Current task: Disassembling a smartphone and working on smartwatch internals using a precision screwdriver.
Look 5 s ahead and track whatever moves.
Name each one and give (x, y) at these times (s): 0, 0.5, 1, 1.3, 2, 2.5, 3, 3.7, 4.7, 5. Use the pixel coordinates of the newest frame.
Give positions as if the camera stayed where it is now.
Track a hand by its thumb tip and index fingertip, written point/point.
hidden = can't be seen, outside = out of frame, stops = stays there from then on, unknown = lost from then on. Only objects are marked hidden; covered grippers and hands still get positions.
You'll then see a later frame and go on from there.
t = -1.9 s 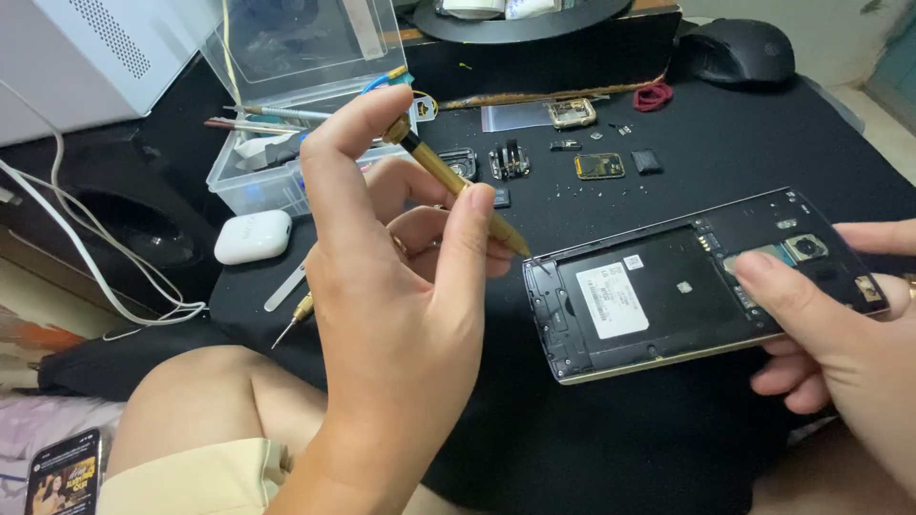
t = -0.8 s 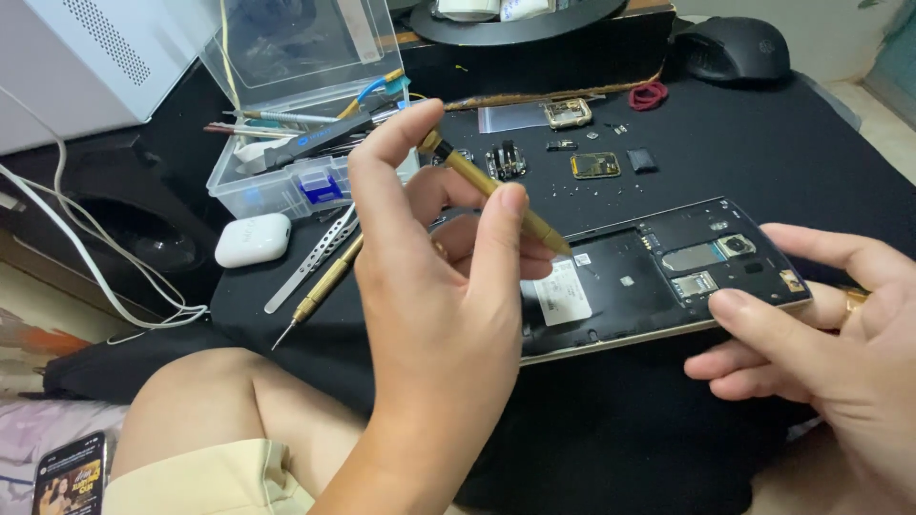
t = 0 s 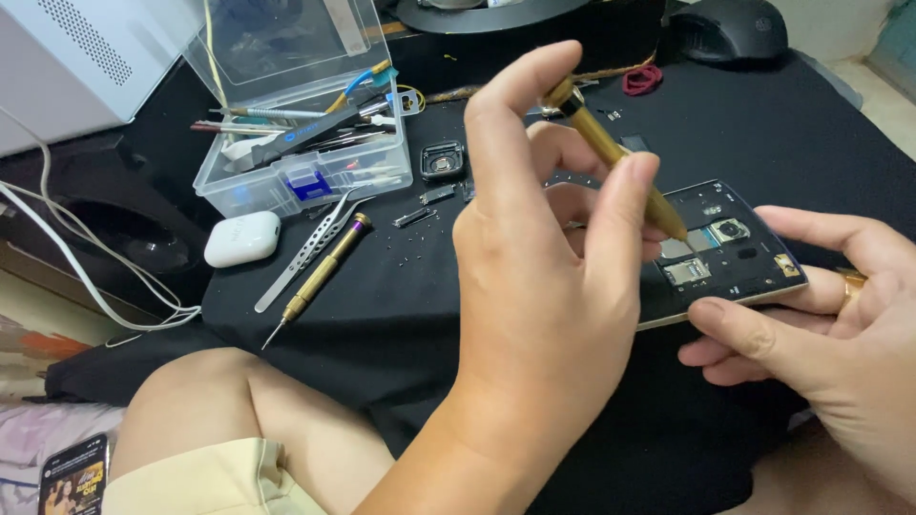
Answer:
opened black smartphone: (680, 257) (682, 262) (721, 259) (735, 258) (744, 254) (761, 231) (770, 221) (751, 155) (684, 147) (684, 147)
gold screwdriver with black band: (618, 162) (661, 146) (708, 125) (747, 114) (733, 105) (746, 120) (439, 190) (451, 210) (448, 187) (445, 192)
gold smartwatch case: (560, 97) (560, 97) (560, 97) (560, 97) (560, 97) (560, 97) (560, 97) (560, 97) (534, 108) (531, 112)
left hand: (640, 168)/(557, 46) (671, 152)/(620, 17) (727, 168)/(728, 9) (720, 128)/outside (764, 156)/outside (593, 155)/(551, 22) (435, 184)/(384, 94) (443, 194)/(416, 113) (441, 211)/(474, 175) (437, 212)/(470, 174)

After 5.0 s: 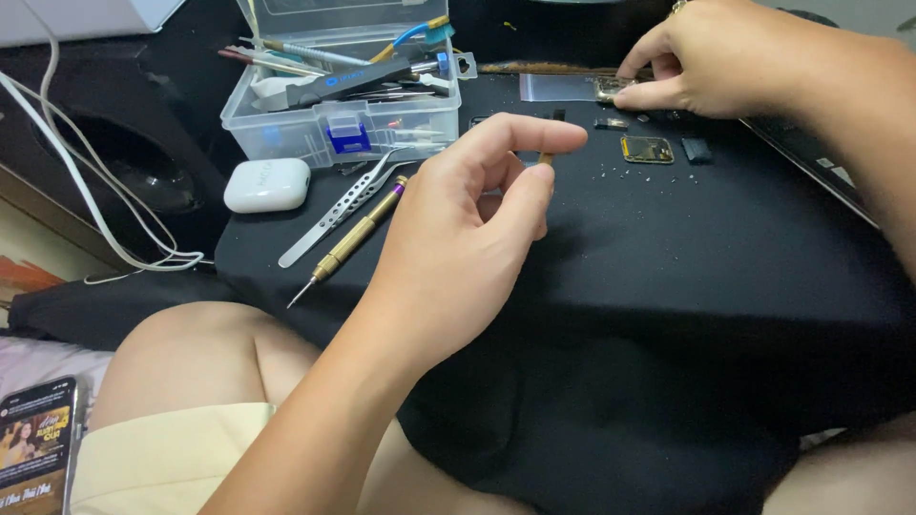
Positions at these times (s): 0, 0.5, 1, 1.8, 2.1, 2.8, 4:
gold screwdriver with black band: (547, 157) (528, 152) (392, 183) (359, 202) stops
gold screwdriver with purple band: (351, 239) (351, 239) (351, 239) (485, 101) (615, 213) (635, 212) (651, 182)
gold smartwatch case: (614, 92) (682, 109) (699, 243) (706, 243) (705, 248) (722, 226) (807, 207)
left hand: (542, 177)/(579, 142) (532, 175)/(523, 84) (402, 191)/(387, 180) (486, 142)/(479, 124) (633, 237)/(610, 215) (664, 230)/(643, 267) (695, 156)/(693, 197)
right hand: (626, 98)/(640, 80) (691, 135)/(699, 105) (697, 277)/(697, 234) (692, 277)/(696, 239) (697, 290)/(704, 243) (691, 276)/(710, 204) (838, 220)/(795, 173)

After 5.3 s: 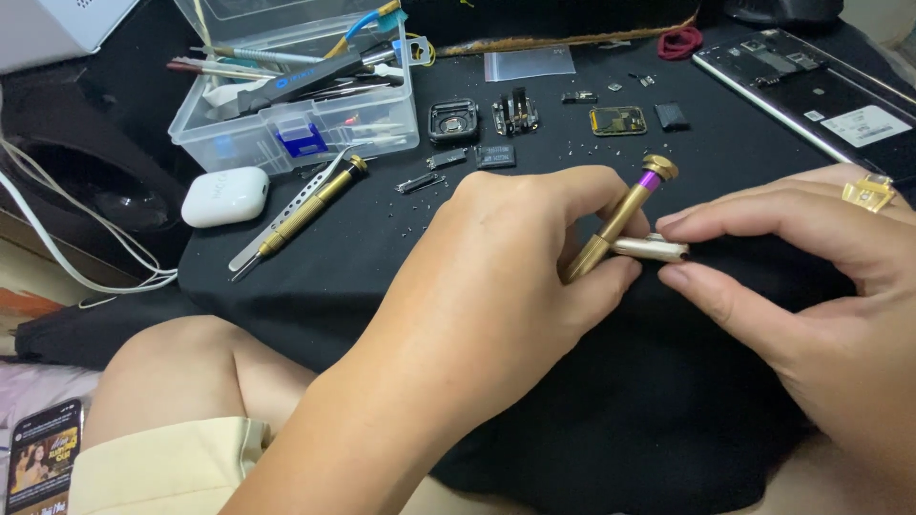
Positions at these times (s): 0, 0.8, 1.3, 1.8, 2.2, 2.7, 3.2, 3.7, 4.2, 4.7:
gold screwdriver with purple band: (605, 236) (596, 216) (520, 83) (547, 82) (565, 82) (536, 85) (512, 81) (504, 96) (511, 99) (517, 110)
gold smartwatch case: (650, 249) (652, 242) (656, 241) (656, 235) (654, 221) (650, 220) (653, 225) (656, 227) stops
left hand: (623, 272)/(630, 250) (619, 251)/(631, 230) (561, 97)/(546, 70) (575, 94)/(566, 61) (588, 97)/(580, 62) (563, 99)/(552, 69) (540, 94)/(528, 64) (526, 106)/(518, 78) (528, 108)/(521, 75) (542, 100)/(511, 73)
right hand: (670, 285)/(683, 234) (679, 256)/(721, 209) (685, 250)/(740, 209) (684, 245)/(740, 204) (688, 253)/(710, 236) (688, 265)/(685, 226) (695, 272)/(688, 230) (695, 274)/(681, 235) (693, 270)/(685, 234) (692, 280)/(683, 238)

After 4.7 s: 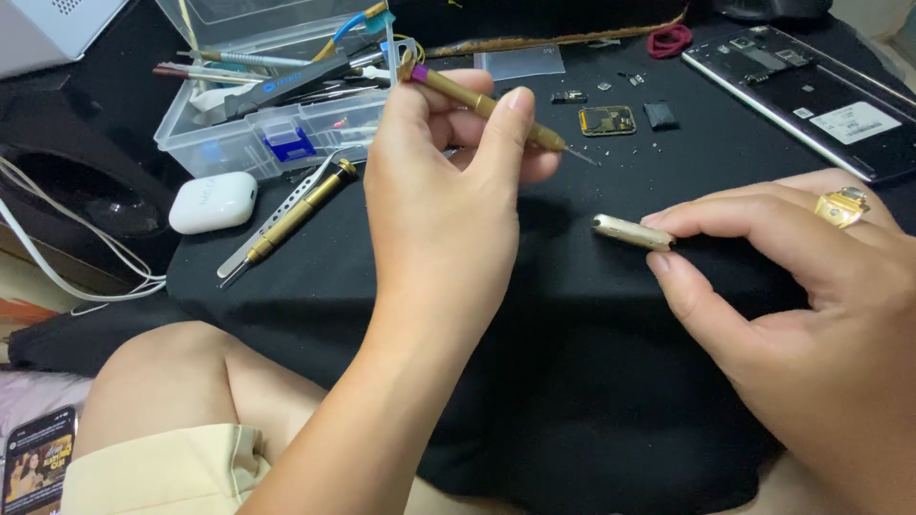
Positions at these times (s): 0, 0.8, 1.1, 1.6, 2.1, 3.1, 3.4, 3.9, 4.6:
gold screwdriver with purple band: (494, 112) (495, 153) (506, 162) (539, 171) (539, 171) (565, 143) (564, 143) (531, 135) (448, 118)
gold smartwatch case: (633, 233) (613, 246) stops
left hand: (517, 101)/(488, 74) (510, 136)/(484, 128) (519, 145)/(500, 142) (558, 150)/(528, 151) (558, 150)/(528, 149) (560, 134)/(539, 100) (560, 135)/(535, 97) (551, 150)/(518, 88) (462, 121)/(427, 74)
right hand: (676, 278)/(665, 237) (632, 306)/(647, 258) (630, 295)/(645, 249) (642, 268)/(656, 250) (644, 259)/(657, 247) (700, 218)/(725, 206) (692, 226)/(713, 212) (668, 229)/(687, 218) (619, 150)/(611, 138)

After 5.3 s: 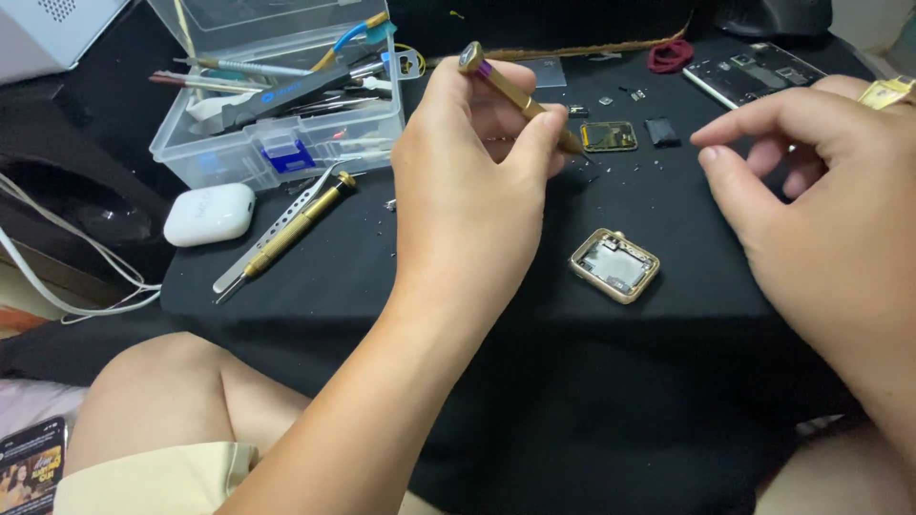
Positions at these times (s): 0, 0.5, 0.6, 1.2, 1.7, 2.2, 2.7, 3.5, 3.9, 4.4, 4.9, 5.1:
gold screwdriver with purple band: (530, 107) (542, 128) (535, 140) (539, 142) (539, 143) (539, 144) (483, 193) (512, 248) (533, 243) (538, 239) (570, 232) (576, 232)
tiny silver screw: (593, 164) (636, 176) (639, 185) (640, 187) (641, 187) (641, 190) (608, 196) hidden hidden hidden hidden hidden
left hand: (554, 114)/(528, 80) (561, 130)/(532, 99) (549, 138)/(522, 115) (545, 137)/(522, 114) (547, 139)/(524, 115) (549, 142)/(523, 116) (494, 186)/(441, 175) (565, 252)/(520, 233) (569, 245)/(540, 235) (571, 246)/(548, 234) (597, 240)/(591, 218) (586, 258)/(606, 216)
right hand: (729, 162)/(711, 146) (684, 193)/(680, 158) (661, 219)/(658, 172) (653, 209)/(660, 200) (654, 210)/(662, 201) (653, 214)/(661, 205) (606, 303)/(649, 237) (621, 267)/(651, 250) (620, 267)/(647, 252) (618, 264)/(644, 254) (622, 268)/(649, 250) (631, 277)/(645, 252)

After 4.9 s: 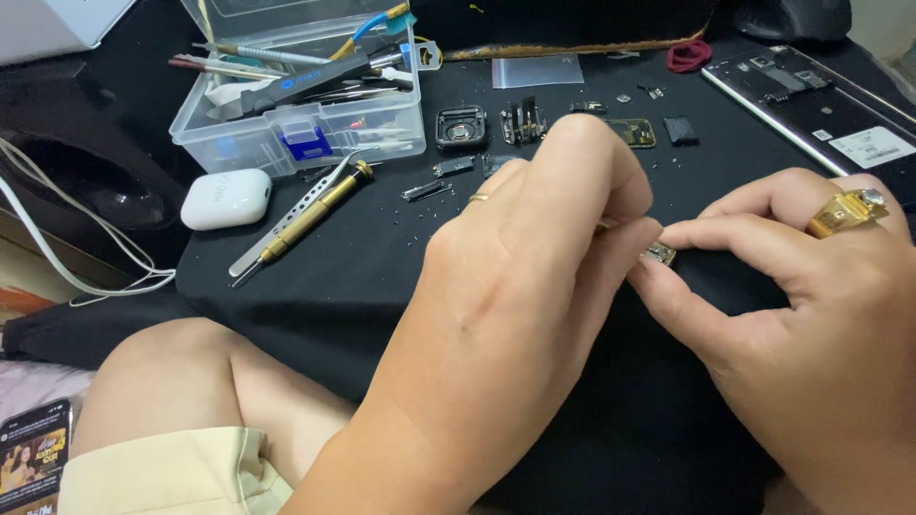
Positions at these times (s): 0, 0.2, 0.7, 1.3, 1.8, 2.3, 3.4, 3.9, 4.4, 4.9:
gold screwdriver with purple band: (607, 223) (614, 223) (640, 189) (621, 218) (618, 227) (602, 226) (524, 201) (522, 200) (521, 196) (525, 156)
gold smartwatch case: (657, 253) (655, 249) (659, 251) (653, 248) (654, 251) (651, 250) (633, 248) stops
left hand: (632, 233)/(633, 209) (622, 251)/(651, 207) (635, 220)/(660, 178) (639, 221)/(669, 183) (610, 262)/(685, 191) (615, 252)/(667, 180) (518, 183)/(500, 132) (518, 185)/(500, 134) (514, 180)/(496, 132) (528, 139)/(517, 94)
right hand: (645, 264)/(674, 246) (653, 273)/(669, 248) (648, 268)/(669, 249) (650, 274)/(670, 249) (655, 279)/(672, 249) (651, 273)/(669, 247) (637, 281)/(674, 247) stops

